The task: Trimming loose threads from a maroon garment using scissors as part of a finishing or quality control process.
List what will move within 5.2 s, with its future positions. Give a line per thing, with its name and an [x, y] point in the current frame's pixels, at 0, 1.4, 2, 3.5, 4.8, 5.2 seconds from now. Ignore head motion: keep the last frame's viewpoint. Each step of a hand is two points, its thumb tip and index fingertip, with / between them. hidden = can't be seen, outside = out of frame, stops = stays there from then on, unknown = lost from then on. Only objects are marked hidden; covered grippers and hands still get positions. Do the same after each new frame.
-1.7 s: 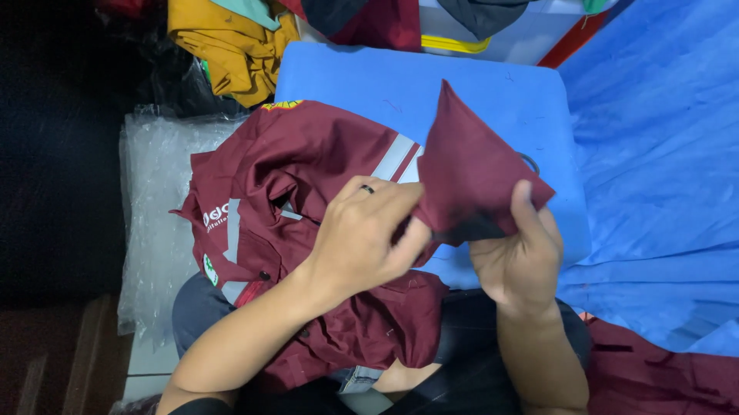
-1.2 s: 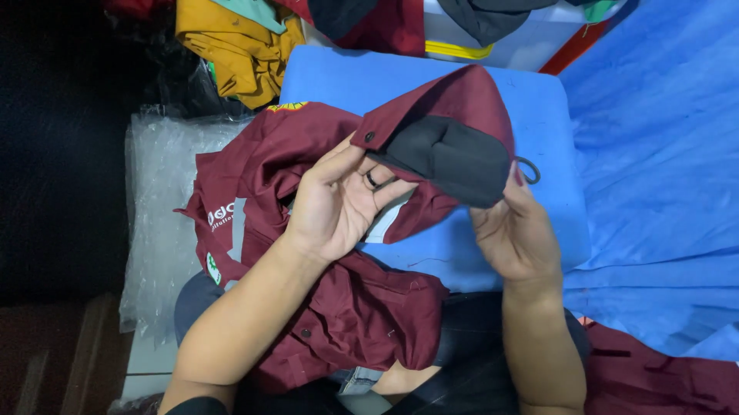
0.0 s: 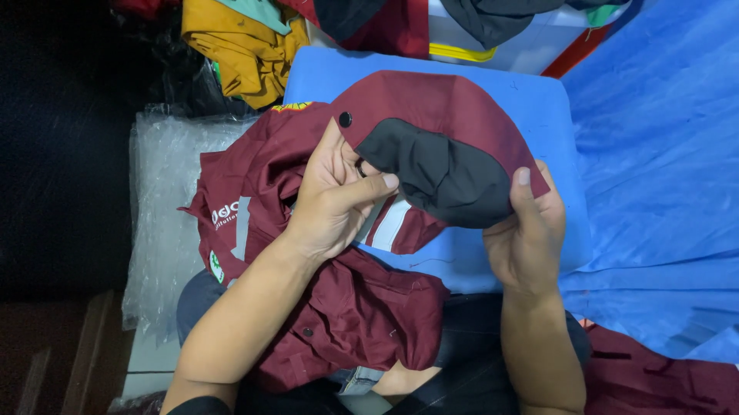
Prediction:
small black-handled scissors: [526, 167] [526, 167] [526, 167] [501, 167] [473, 213] [472, 213]
left hand: [394, 180]/[370, 110] [429, 201]/[421, 185] [370, 151]/[384, 153] [422, 194]/[417, 175] [414, 190]/[404, 192] [415, 193]/[406, 194]
right hand: [521, 160]/[510, 158] [472, 196]/[475, 189] [459, 197]/[461, 193] [521, 171]/[524, 158] [483, 240]/[508, 223] [480, 238]/[506, 222]

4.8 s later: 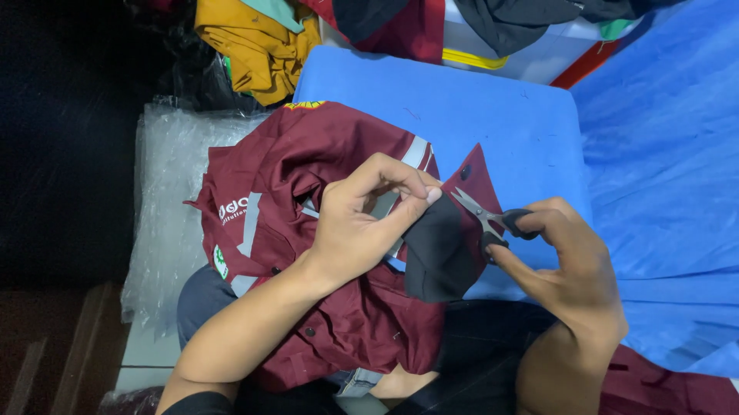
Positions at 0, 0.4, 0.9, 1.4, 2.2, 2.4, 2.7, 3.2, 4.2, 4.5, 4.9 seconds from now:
small black-handled scissors: [490, 220] [489, 221] [487, 223] [487, 225] [497, 230] [493, 229] [492, 229] [499, 230] [489, 227] [485, 244] [491, 230]
left hand: [431, 195]/[422, 196] [433, 198]/[424, 198] [433, 199]/[425, 199] [427, 198]/[428, 204] [430, 203]/[432, 207] [434, 205]/[429, 213] [426, 205]/[431, 218] [432, 202]/[424, 213] stops
right hand: [493, 247]/[519, 231] [490, 245]/[517, 231] [491, 248]/[515, 234] [489, 251]/[514, 236] [497, 250]/[524, 240] [494, 252]/[523, 241] [495, 253]/[523, 240] [500, 255]/[531, 242] [494, 251]/[519, 237] [492, 263]/[514, 249] [498, 252]/[527, 239]

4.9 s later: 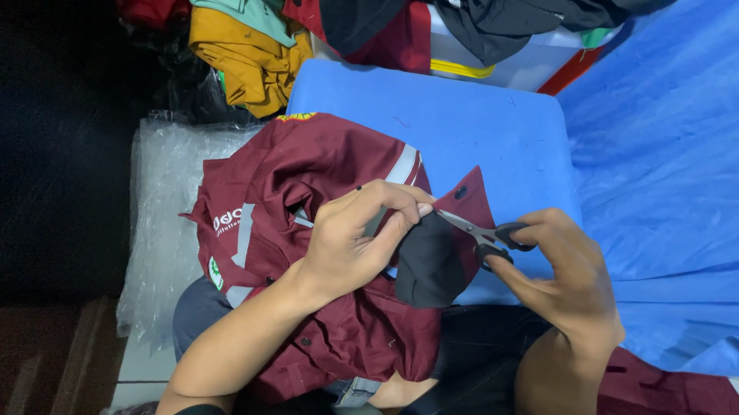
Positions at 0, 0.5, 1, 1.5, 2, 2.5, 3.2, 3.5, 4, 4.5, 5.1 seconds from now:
small black-handled scissors: [482, 235] [480, 233] [480, 230] [478, 231] [478, 229] [480, 230] [481, 230] [480, 230] [484, 232] [502, 205] [497, 174]
left hand: [415, 208]/[413, 218] [417, 209]/[415, 219] [419, 208]/[414, 219] [417, 209]/[415, 219] [414, 209]/[415, 222] [417, 209]/[415, 219] [414, 210]/[414, 219] [414, 208]/[414, 220] [404, 208]/[415, 222] [395, 204]/[411, 216] [409, 182]/[412, 173]
right hand: [488, 256]/[516, 243] [486, 253]/[513, 241] [485, 253]/[517, 242] [484, 255]/[513, 243] [484, 252]/[510, 241] [483, 255]/[513, 241] [486, 251]/[517, 242] [485, 251]/[516, 242] [489, 246]/[516, 240] [499, 224]/[528, 221] [525, 187]/[517, 172]

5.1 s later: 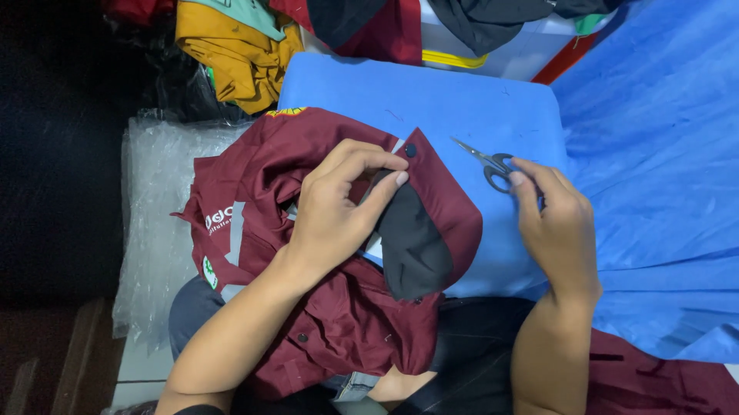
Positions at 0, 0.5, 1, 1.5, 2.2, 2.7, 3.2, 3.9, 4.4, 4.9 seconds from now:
maroon work shirt: [277, 209] [275, 209] [278, 208] [279, 209] [280, 207] [264, 206] [255, 205] [257, 203] [277, 206] [277, 207]
left hand: [400, 175]/[403, 165] [363, 155]/[346, 134] [395, 181]/[388, 191] [403, 190]/[416, 176] [384, 166]/[379, 199] [345, 134]/[402, 150] [382, 181]/[392, 121] [375, 172]/[388, 146] [404, 213]/[401, 225] [400, 198]/[401, 208]
right hand: [519, 178]/[511, 162] [511, 180]/[498, 193] [508, 195]/[508, 194] [506, 212]/[507, 205] [532, 194]/[515, 219] [528, 206]/[506, 208] [592, 168]/[551, 191] [550, 164]/[541, 162] [502, 191]/[492, 191] [512, 177]/[490, 189]

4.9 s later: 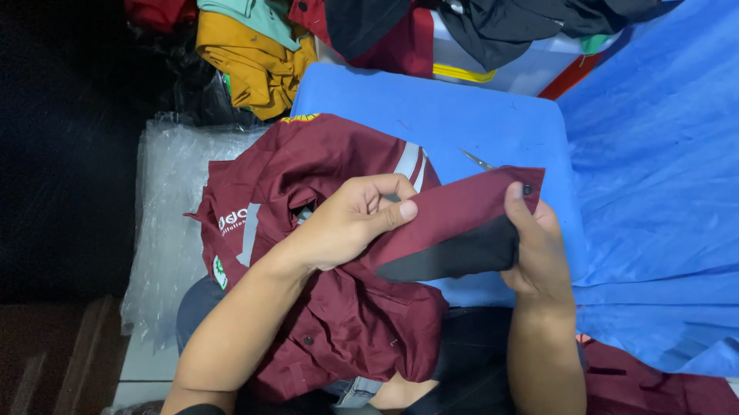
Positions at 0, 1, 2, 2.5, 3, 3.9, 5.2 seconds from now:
small black-handled scissors: [482, 163] [482, 163] [482, 163] [482, 163] [482, 163] [498, 185] [475, 242]
left hand: [410, 204]/[410, 215] [401, 228]/[388, 227] [423, 200]/[421, 207] [419, 198]/[423, 206] [434, 206]/[441, 203] [421, 208]/[424, 207] [414, 216]/[426, 228]
right hand: [518, 187]/[496, 199] [440, 215]/[436, 213] [454, 205]/[443, 215] [442, 218]/[444, 214] [442, 217]/[434, 219] [509, 205]/[517, 194] [486, 275]/[504, 254]

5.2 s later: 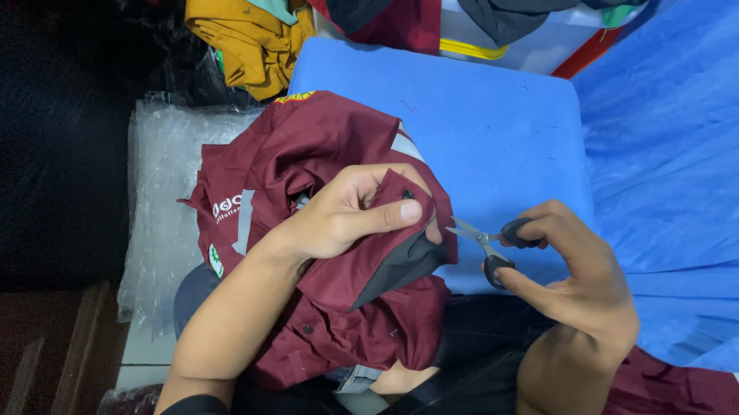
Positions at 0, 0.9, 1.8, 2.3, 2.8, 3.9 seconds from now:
small black-handled scissors: [487, 240] [465, 229] [463, 230] [467, 232] [466, 230] [467, 238]
left hand: [420, 211]/[433, 223] [420, 203]/[421, 221] [421, 208]/[404, 231] [418, 205]/[395, 227] [420, 206]/[406, 232] [421, 211]/[387, 230]
right hand: [494, 270]/[515, 247] [472, 251]/[489, 225] [477, 251]/[491, 226] [478, 253]/[497, 227] [479, 252]/[495, 226] [478, 256]/[497, 235]

